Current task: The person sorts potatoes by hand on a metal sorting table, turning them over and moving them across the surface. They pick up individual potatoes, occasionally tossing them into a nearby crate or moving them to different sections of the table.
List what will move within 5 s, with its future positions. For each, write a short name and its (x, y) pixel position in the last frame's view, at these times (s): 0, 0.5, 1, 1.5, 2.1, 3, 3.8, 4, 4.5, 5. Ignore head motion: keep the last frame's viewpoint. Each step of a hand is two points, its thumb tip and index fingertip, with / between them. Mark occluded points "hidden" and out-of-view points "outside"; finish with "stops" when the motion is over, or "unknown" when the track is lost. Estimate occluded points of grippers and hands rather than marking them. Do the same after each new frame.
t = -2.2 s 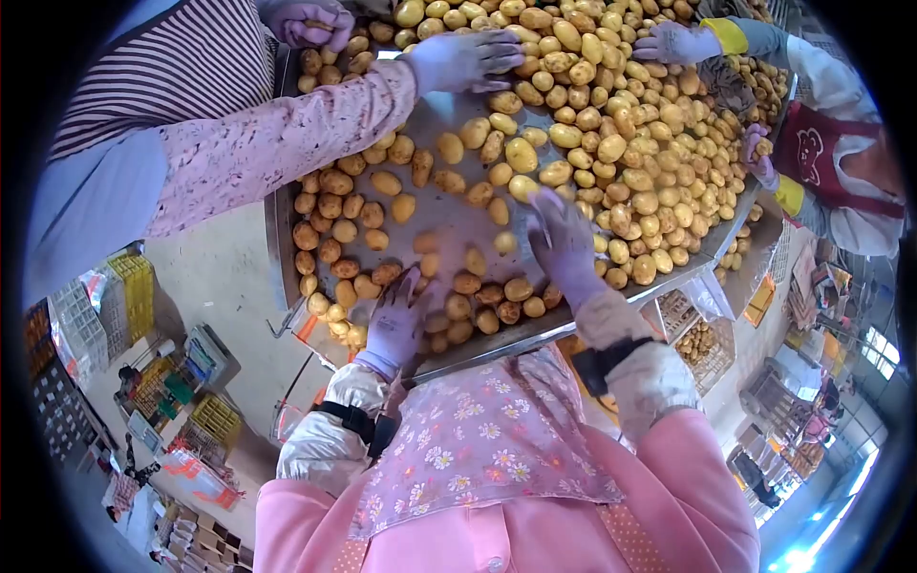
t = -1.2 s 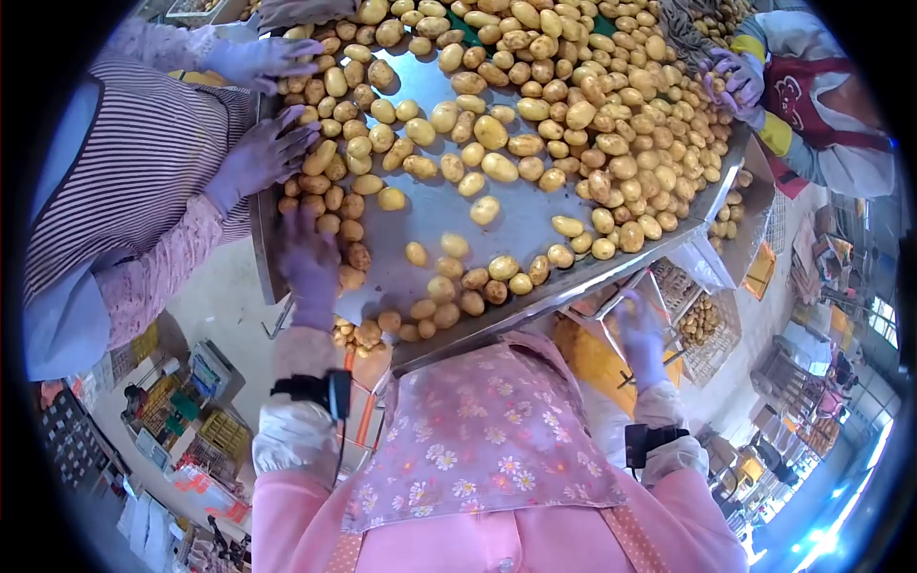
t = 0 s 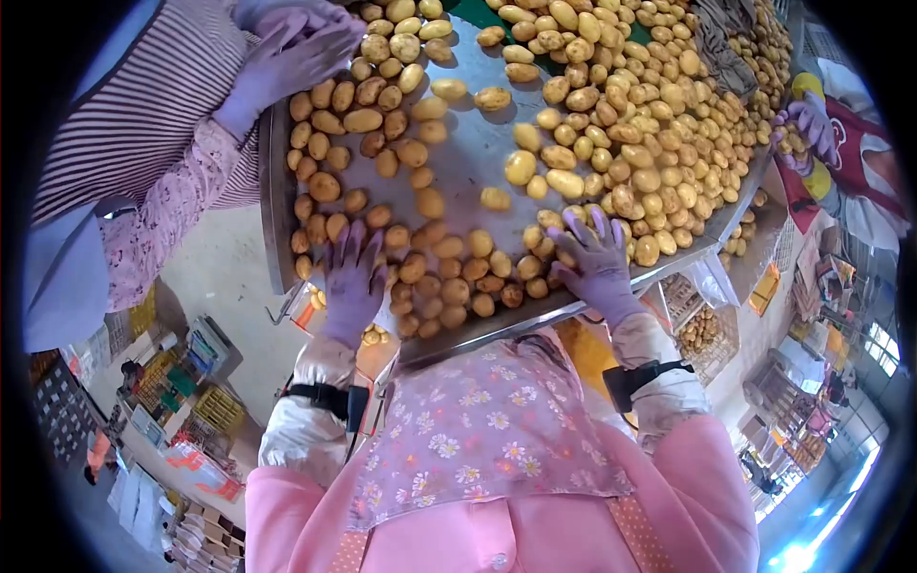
left hand: (381, 269)/(380, 233) (441, 332)/(446, 312) (366, 149)/(342, 124) (431, 306)/(433, 277) (403, 174)/(392, 137) (497, 327)/(514, 299) (482, 279)/(485, 247) (524, 307)/(532, 276) (517, 267)/(528, 239) (406, 314)/(409, 290)
right hand: (553, 266)/(549, 228) (476, 295)/(470, 266) (429, 182)/(431, 136) (489, 286)/(496, 244) (487, 205)/(486, 164) (570, 291)/(564, 271) (525, 245)/(518, 229) (532, 264)/(524, 249) (618, 291)/(615, 269) (664, 280)/(688, 259)

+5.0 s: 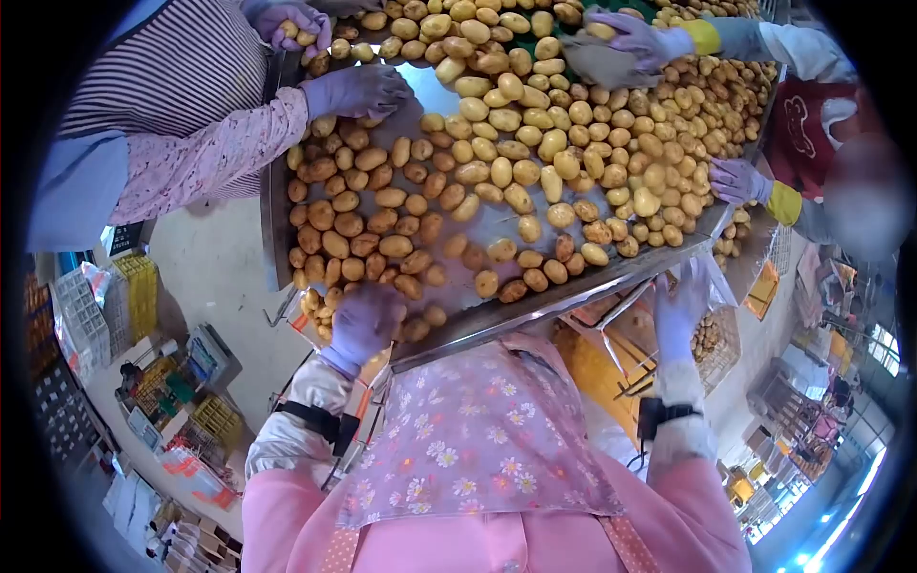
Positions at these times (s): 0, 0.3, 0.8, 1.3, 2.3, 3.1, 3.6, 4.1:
metal stand with orange mesh bag: (367, 415) (367, 415) (367, 415) (367, 415) (367, 415) (367, 415) (326, 490) (325, 412)
left hand: (396, 310)/(400, 287) (396, 229)/(393, 201) (466, 290)/(475, 266) (397, 348)/(400, 328) (420, 463)/(415, 461) (355, 427)/(354, 423) (366, 438)/(364, 433) (402, 385)/(400, 379)
right hand: (656, 277)/(678, 254) (457, 216)/(469, 174) (417, 171)/(410, 153) (596, 246)/(606, 209) (461, 318)/(450, 292) (521, 378)/(531, 351) (545, 352)/(556, 327) (530, 291)/(525, 254)

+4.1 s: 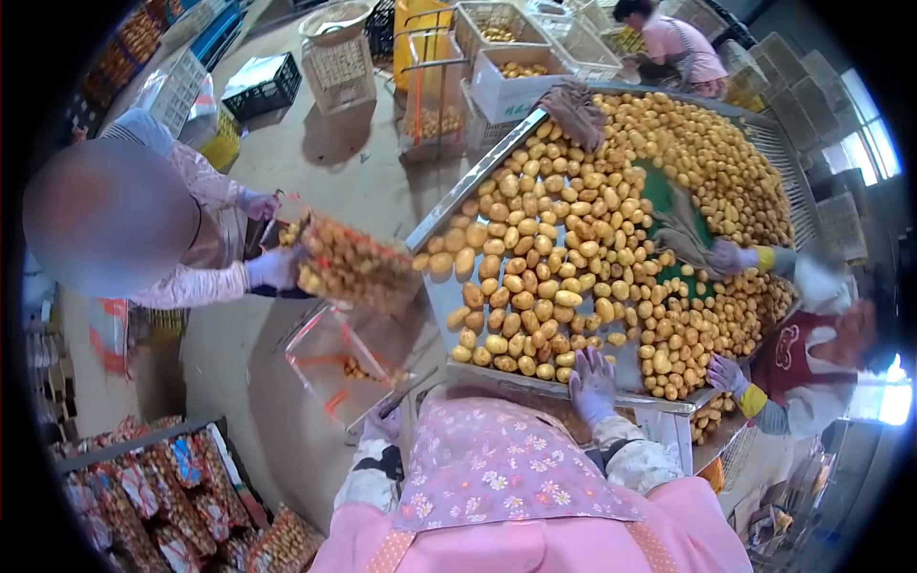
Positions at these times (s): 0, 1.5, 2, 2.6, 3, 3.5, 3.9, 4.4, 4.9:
metal stand with orange mesh bag: (344, 365) (383, 289) stops
left hand: (395, 408)/(395, 403) (476, 337)/(492, 329) (502, 242)/(508, 218) (467, 311)/(484, 298) (506, 253)/(516, 238) (577, 354)/(595, 329) (518, 282)/(534, 265) (526, 263)/(532, 255) (540, 345)/(559, 339)
right hand: (570, 377)/(580, 352) (518, 329)/(518, 304) (536, 296)/(538, 270) (602, 324)/(610, 299) (525, 276)/(520, 271) (616, 337)/(610, 332) (598, 332)/(611, 320) (550, 294)/(547, 285) (580, 349)/(595, 333)

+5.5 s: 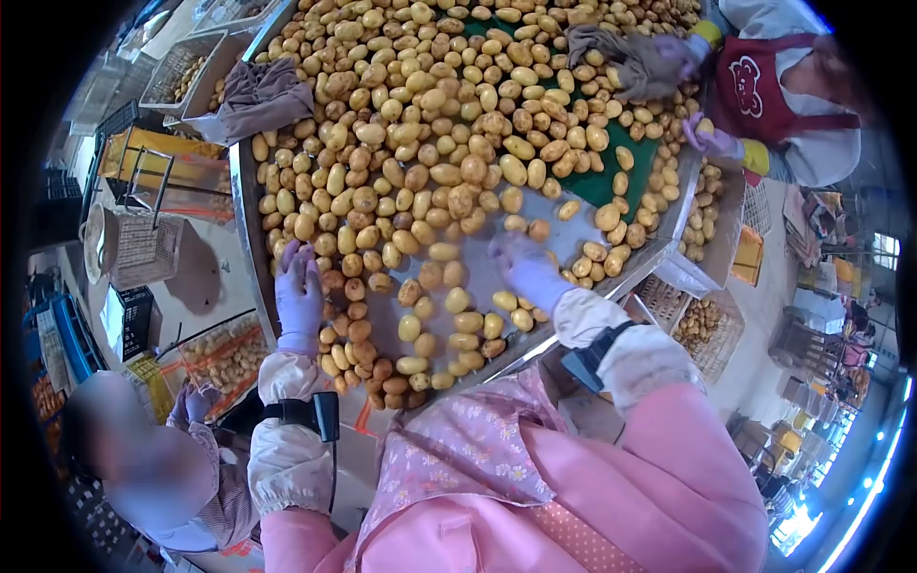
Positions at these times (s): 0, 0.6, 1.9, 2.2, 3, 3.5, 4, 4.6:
left hand: (312, 264)/(311, 249) (428, 343)/(428, 308) (455, 381)/(453, 353) (393, 414)/(392, 391) (332, 371)/(334, 367) (337, 368)/(330, 355) (398, 373)/(388, 348) (437, 366)/(425, 332)
right hand: (503, 249)/(492, 232) (496, 279)/(495, 243) (528, 293)/(545, 252) (453, 351)/(432, 331) (442, 297)/(442, 288) (456, 323)/(443, 310) (447, 316)/(439, 319) (572, 309)/(589, 283)

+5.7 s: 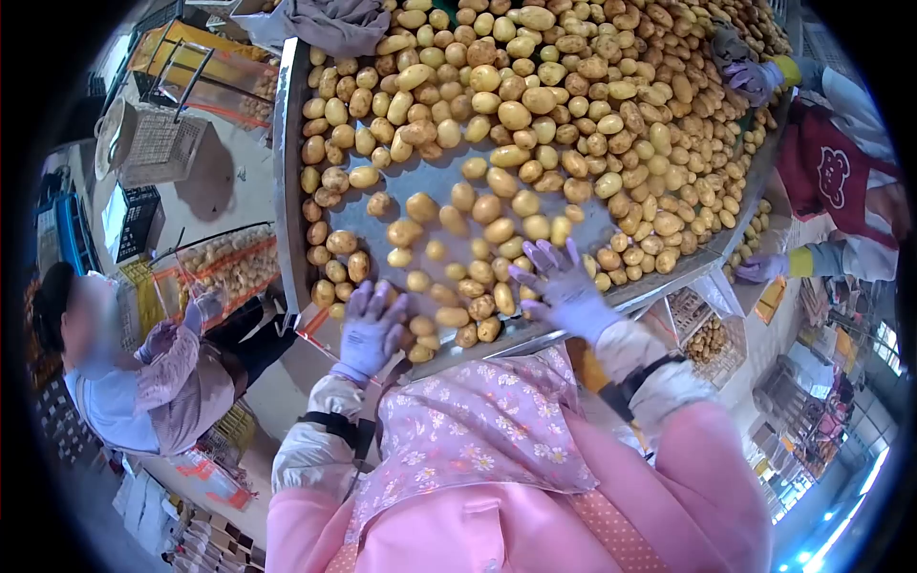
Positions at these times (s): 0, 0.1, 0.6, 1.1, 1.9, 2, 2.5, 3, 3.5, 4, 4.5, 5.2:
left hand: (401, 329)/(406, 300) (383, 325)/(384, 296) (422, 286)/(426, 265) (444, 274)/(441, 237) (459, 214)/(476, 178) (486, 218)/(501, 185) (444, 313)/(455, 285) (423, 297)/(430, 270) (410, 276)/(388, 241) (374, 286)/(380, 254) (435, 252)/(431, 214) (402, 193)/(398, 157)
right hand: (535, 284)/(534, 249) (550, 248)/(549, 210) (475, 275)/(456, 252) (620, 341)/(627, 324) (515, 200)/(514, 179) (523, 225)/(522, 206) (502, 175)/(497, 138) (579, 255)/(574, 239) (656, 310)/(678, 289) (533, 122)/(540, 79) (517, 201)/(505, 165) (466, 145)/(477, 103)

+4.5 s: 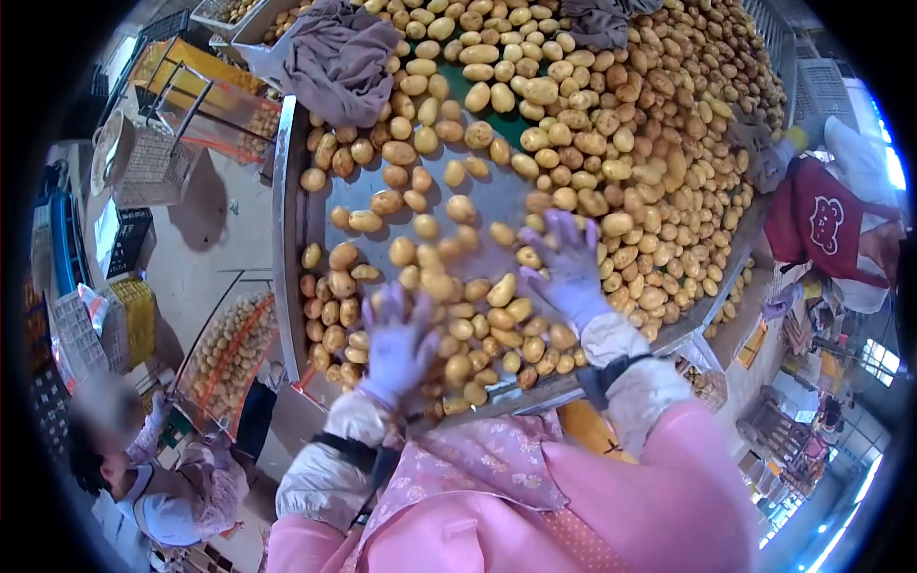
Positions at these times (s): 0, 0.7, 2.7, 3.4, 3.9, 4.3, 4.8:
left hand: (432, 337)/(428, 300) (402, 285)/(399, 250) (405, 323)/(412, 299) (386, 259)/(381, 245) (525, 392)/(529, 349) (514, 309)/(532, 289) (425, 377)/(435, 362)
right hand: (511, 290)/(502, 255) (465, 233)/(477, 188) (521, 315)/(546, 287) (433, 233)/(412, 221) (534, 343)/(513, 331) (652, 404)/(664, 389) (521, 303)/(524, 268)

